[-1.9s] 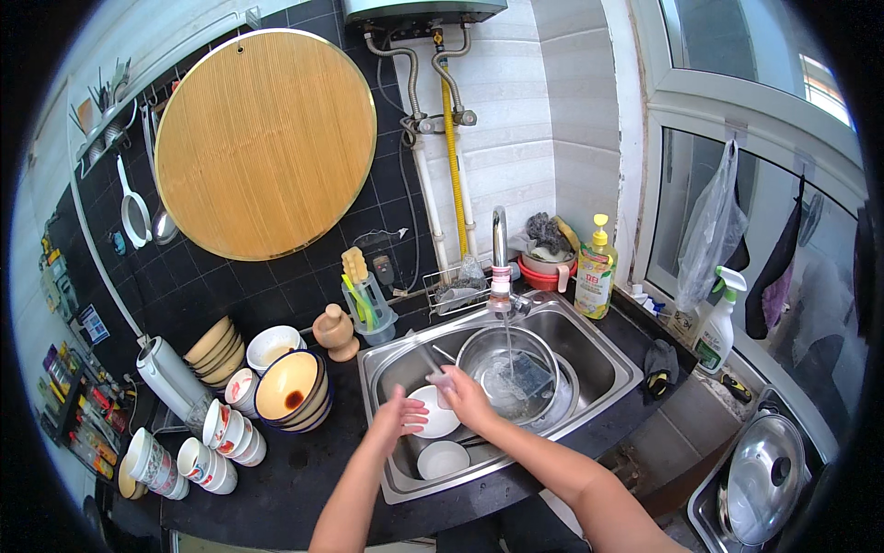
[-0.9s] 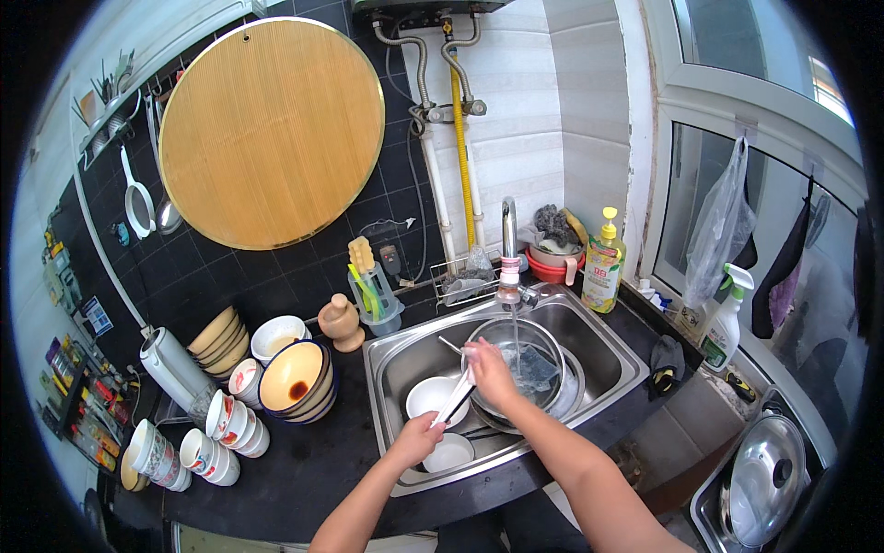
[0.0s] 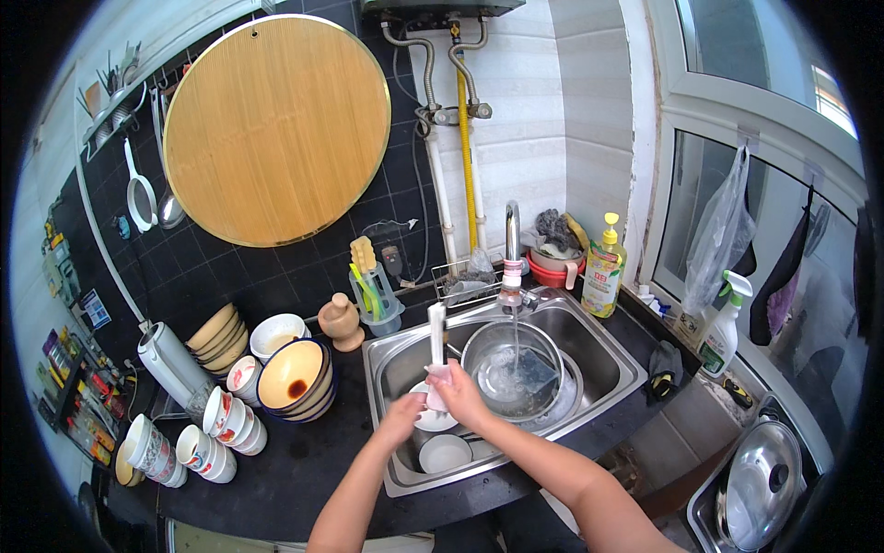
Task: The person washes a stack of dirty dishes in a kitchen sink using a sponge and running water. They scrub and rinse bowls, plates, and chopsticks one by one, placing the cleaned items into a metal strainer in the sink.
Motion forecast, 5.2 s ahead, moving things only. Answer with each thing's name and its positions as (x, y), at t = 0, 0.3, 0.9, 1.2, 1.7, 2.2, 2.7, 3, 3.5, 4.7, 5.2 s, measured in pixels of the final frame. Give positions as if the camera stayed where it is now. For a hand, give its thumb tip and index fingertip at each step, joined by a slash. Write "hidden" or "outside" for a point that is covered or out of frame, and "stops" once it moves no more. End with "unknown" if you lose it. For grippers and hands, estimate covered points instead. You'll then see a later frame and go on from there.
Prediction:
bunch of white and dark chopsticks: (437, 357) (424, 423) (427, 411) (428, 411) (434, 416) (444, 409) (458, 398) stops
pink sponge: (438, 387) (468, 400) (518, 373) (559, 360) (568, 359) (571, 360) (564, 360) stops
blue-gray scouring cloth: (533, 372) (533, 372) (533, 372) (533, 372) (533, 372) (533, 372) (536, 376) (516, 372) (516, 355) (470, 316) (479, 265)
left hand: (420, 395)/(429, 398) (431, 433)/(434, 442) (425, 436)/(421, 435) (429, 437)/(417, 430) (429, 442)/(420, 438) (470, 394)/(468, 386) (536, 391)/(520, 365) (519, 381)/(507, 374) (527, 347)/(518, 345) (453, 304)/(459, 312) (470, 278)/(467, 257)
right hand: (433, 379)/(433, 370) (439, 424)/(430, 416) (527, 381)/(517, 367) (563, 347)/(563, 337) (576, 345)/(577, 337) (578, 345)/(578, 339) (570, 347)/(570, 341) (565, 347)/(567, 340) (571, 345)/(573, 339) (569, 349)/(569, 343) (565, 350)/(565, 344)

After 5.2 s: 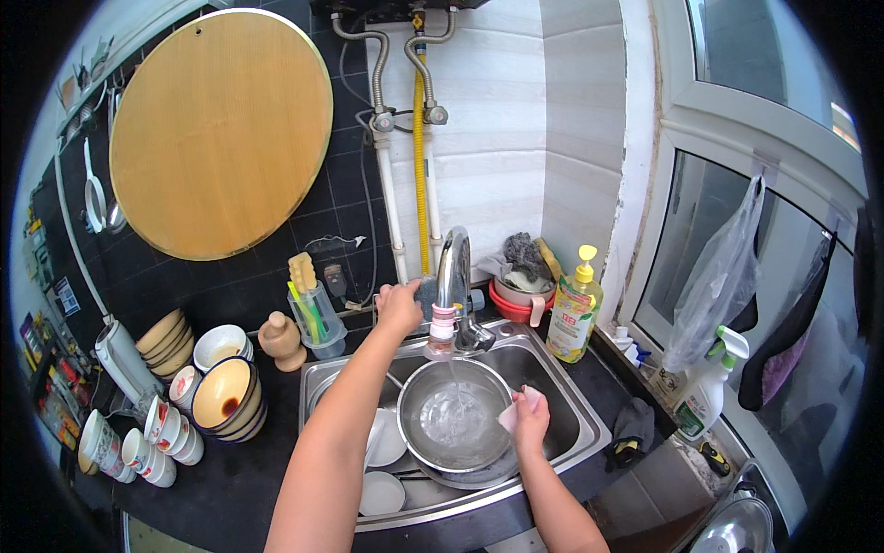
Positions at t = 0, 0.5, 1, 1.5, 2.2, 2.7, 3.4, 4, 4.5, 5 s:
pink sponge: (515, 411) (510, 410) (515, 408) (510, 409) (502, 415) (442, 439) (385, 455) (405, 422) (410, 439) (328, 406)
stainless steel mixing bowl: (456, 415) (456, 415) (461, 416) (465, 421) (403, 435) (388, 423) (372, 419) (376, 417) (365, 423) (396, 427)
left hand: (419, 306)/(419, 282) (394, 406)/(378, 405) (417, 426)/(420, 425) (421, 416)/(415, 387) (358, 438)/(352, 395) (358, 466)/(353, 447) (364, 469)/(360, 449) (367, 470)/(356, 444) (356, 471)/(346, 448) (372, 477)/(367, 450)
right hand: (521, 396)/(523, 388) (516, 397)/(518, 389) (521, 393)/(524, 386) (516, 393)/(519, 386) (507, 404)/(512, 390) (407, 458)/(390, 449) (385, 456)/(393, 451) (407, 431)/(403, 420) (412, 448)/(413, 434) (343, 430)/(335, 424)

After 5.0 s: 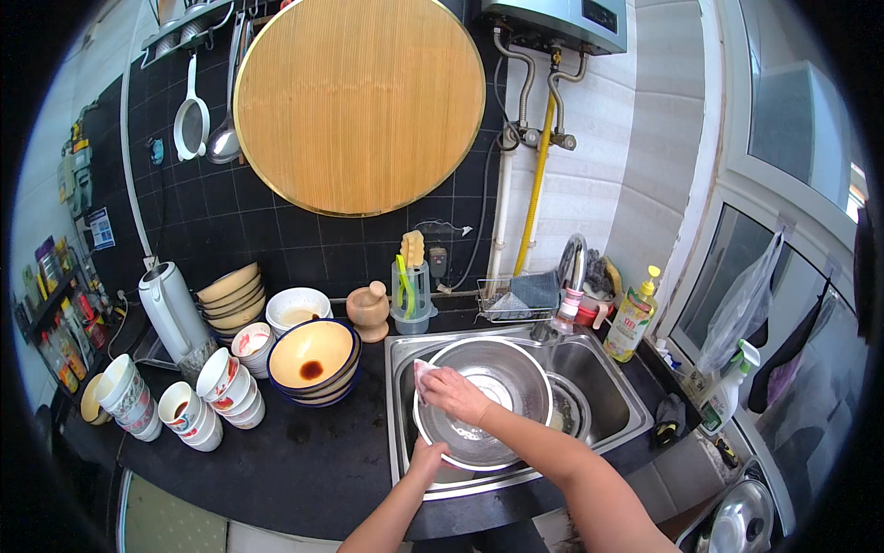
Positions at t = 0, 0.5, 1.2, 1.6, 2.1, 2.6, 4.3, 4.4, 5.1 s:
pink sponge: (425, 376) (448, 362) (448, 446) (487, 435) (444, 387) (450, 372) (492, 446) (489, 445) (514, 360)
left hand: (448, 450)/(442, 425) (454, 452)/(446, 424) (431, 441)/(404, 406) (435, 442)/(426, 415) (449, 445)/(445, 419) (450, 444)/(443, 417) (428, 437)/(426, 422) (427, 436)/(427, 425) (452, 406)/(449, 424)
right hand: (437, 400)/(430, 394) (453, 388)/(445, 381) (445, 455)/(444, 445) (481, 452)/(489, 436) (439, 407)/(446, 374) (448, 387)/(444, 369) (488, 460)/(495, 441) (486, 461)/(494, 439) (497, 372)/(510, 359)

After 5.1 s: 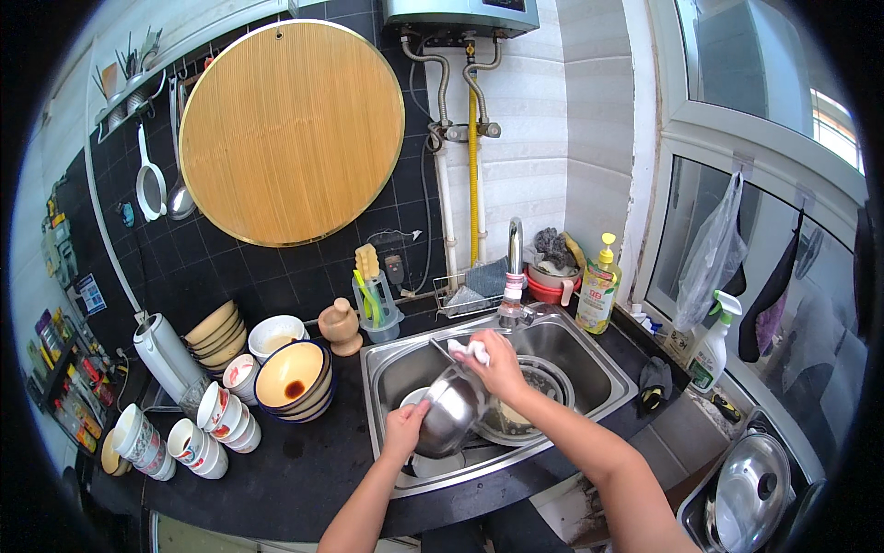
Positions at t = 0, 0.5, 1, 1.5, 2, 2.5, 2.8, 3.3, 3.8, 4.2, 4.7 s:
pink sponge: (471, 351) (463, 337) (465, 325) (434, 364) (424, 378) (478, 319) (460, 408) (471, 360) (531, 388) (555, 389) (558, 391)
stainless steel mixing bowl: (450, 406) (438, 389) (432, 382) (418, 366) (413, 368) (424, 367) (416, 363) (438, 370) (423, 392) (408, 391) (417, 401)
left hand: (424, 403)/(426, 421) (400, 388)/(405, 408) (375, 380)/(394, 391) (358, 373)/(379, 368) (361, 371)/(384, 366) (353, 366)/(382, 361) (370, 371)/(389, 361) (452, 389)/(447, 384) (441, 433)/(436, 423) (419, 431)/(418, 432) (410, 442)/(408, 434)
right hand: (457, 365)/(468, 351) (465, 348)/(460, 334) (472, 333)/(466, 318) (426, 397)/(425, 363) (423, 417)/(408, 389) (481, 325)/(471, 313) (467, 384)/(466, 382) (464, 373)/(469, 355) (538, 382)/(536, 373) (562, 379)/(559, 372) (569, 379)/(563, 373)

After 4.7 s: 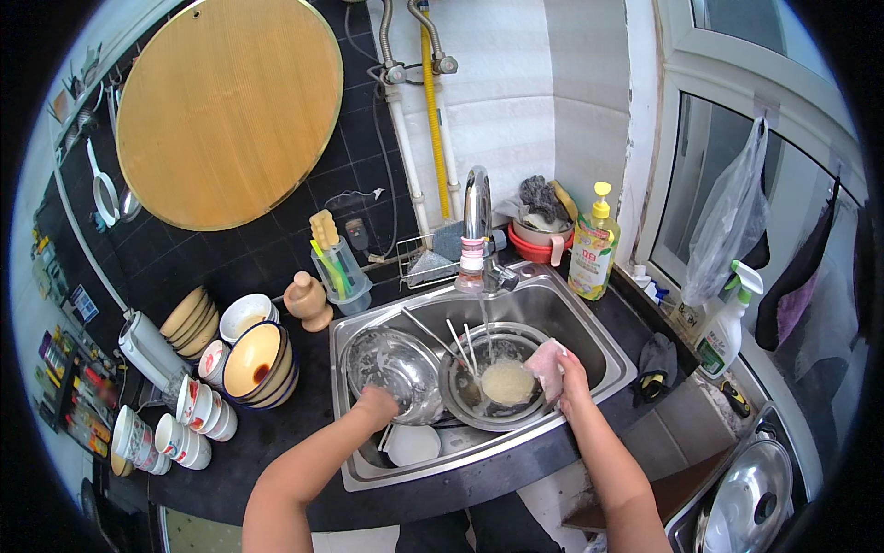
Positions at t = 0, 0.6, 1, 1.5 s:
left hand: (385, 421)/(384, 413) (469, 356)/(471, 351) (454, 362)/(452, 362) (448, 363)/(448, 360)

